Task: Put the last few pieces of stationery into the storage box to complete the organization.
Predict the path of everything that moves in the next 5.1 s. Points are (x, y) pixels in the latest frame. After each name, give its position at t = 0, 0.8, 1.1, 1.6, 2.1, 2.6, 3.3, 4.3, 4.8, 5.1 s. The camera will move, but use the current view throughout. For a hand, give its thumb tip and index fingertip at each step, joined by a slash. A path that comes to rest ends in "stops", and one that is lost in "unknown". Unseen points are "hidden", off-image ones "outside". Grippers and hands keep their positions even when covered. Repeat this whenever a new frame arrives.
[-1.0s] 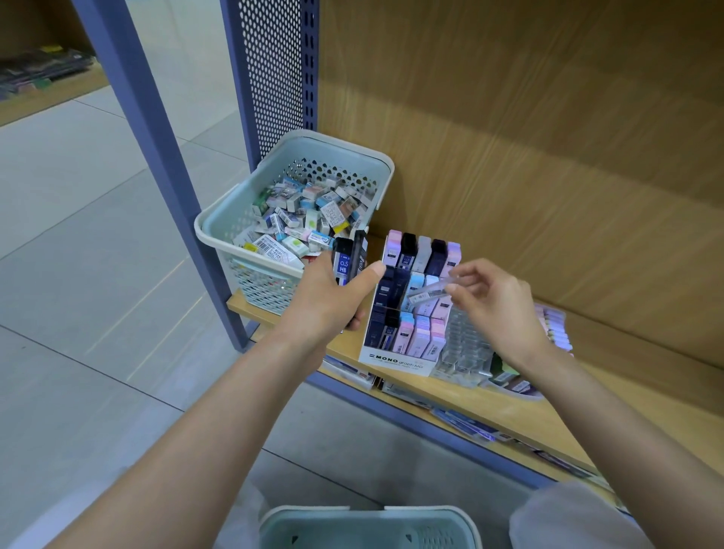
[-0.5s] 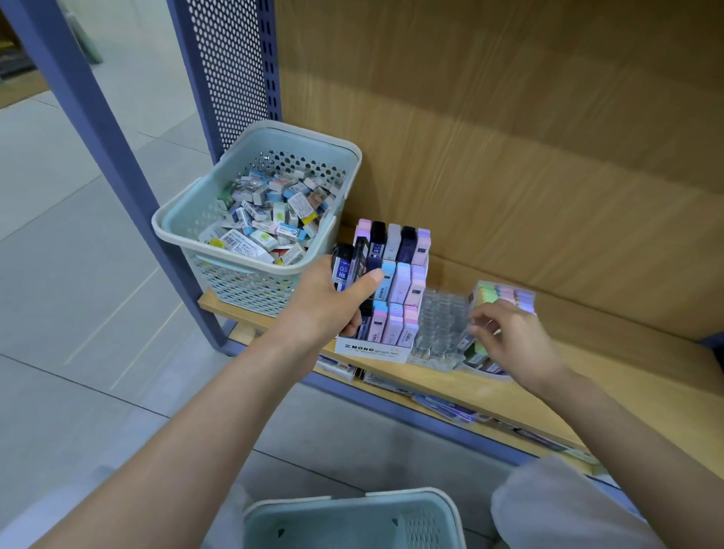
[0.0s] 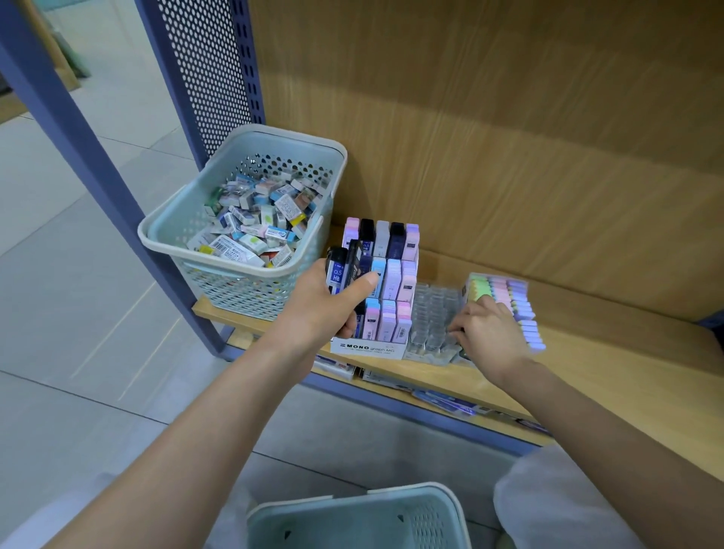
black pencil lead case: (352, 263) (394, 319) (396, 302) (365, 312) (358, 320) stops
black-capped lead case with blue label: (335, 272) (341, 281) (314, 265) (297, 256) (304, 273) (342, 279) (377, 272) (365, 275) stops
black-capped lead case with blue label: hidden hidden hidden hidden (292, 254) (321, 271) (312, 260) (319, 258) (325, 266) (343, 308)
left hand: (372, 268)/(366, 272) (370, 287)/(369, 289) (342, 259)/(341, 270) (318, 252)/(319, 253) (300, 262)/(312, 267) (340, 270)/(340, 269) (313, 259)/(322, 246) (319, 253)/(320, 244) (321, 264)/(319, 264) (331, 305)/(339, 300)
right hand: (449, 322)/(444, 319) (391, 320)/(398, 322) (388, 311)/(393, 312) (365, 302)/(361, 293) (365, 307)/(358, 300) (367, 260)/(347, 263) (385, 258)/(386, 251) (372, 260)/(371, 254) (388, 267)/(361, 251) (363, 259)/(343, 276)

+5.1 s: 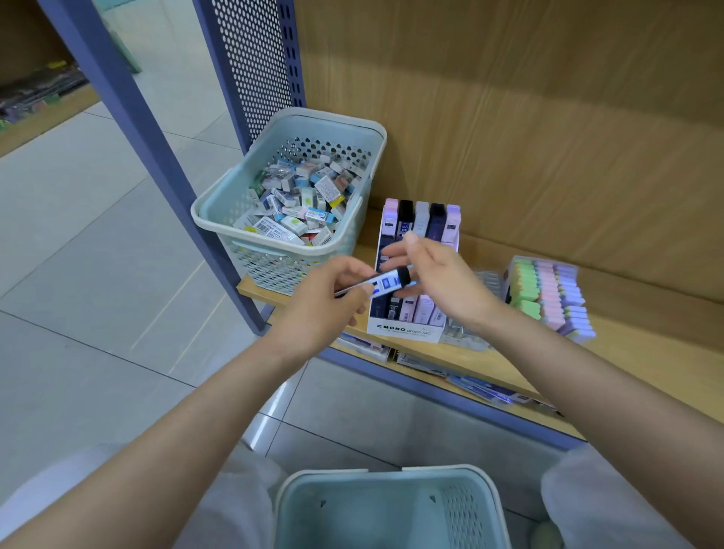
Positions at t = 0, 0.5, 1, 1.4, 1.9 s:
black-capped lead case with blue label: (382, 284) (445, 284) (406, 260) (401, 260) (400, 260)
left hand: (371, 281)/(379, 276) (395, 296)/(400, 275) (376, 287)/(390, 242) stops
right hand: (403, 236)/(382, 254) (444, 284)/(447, 270) (406, 252)/(405, 233) (398, 252)/(393, 248) (402, 249)/(400, 241)

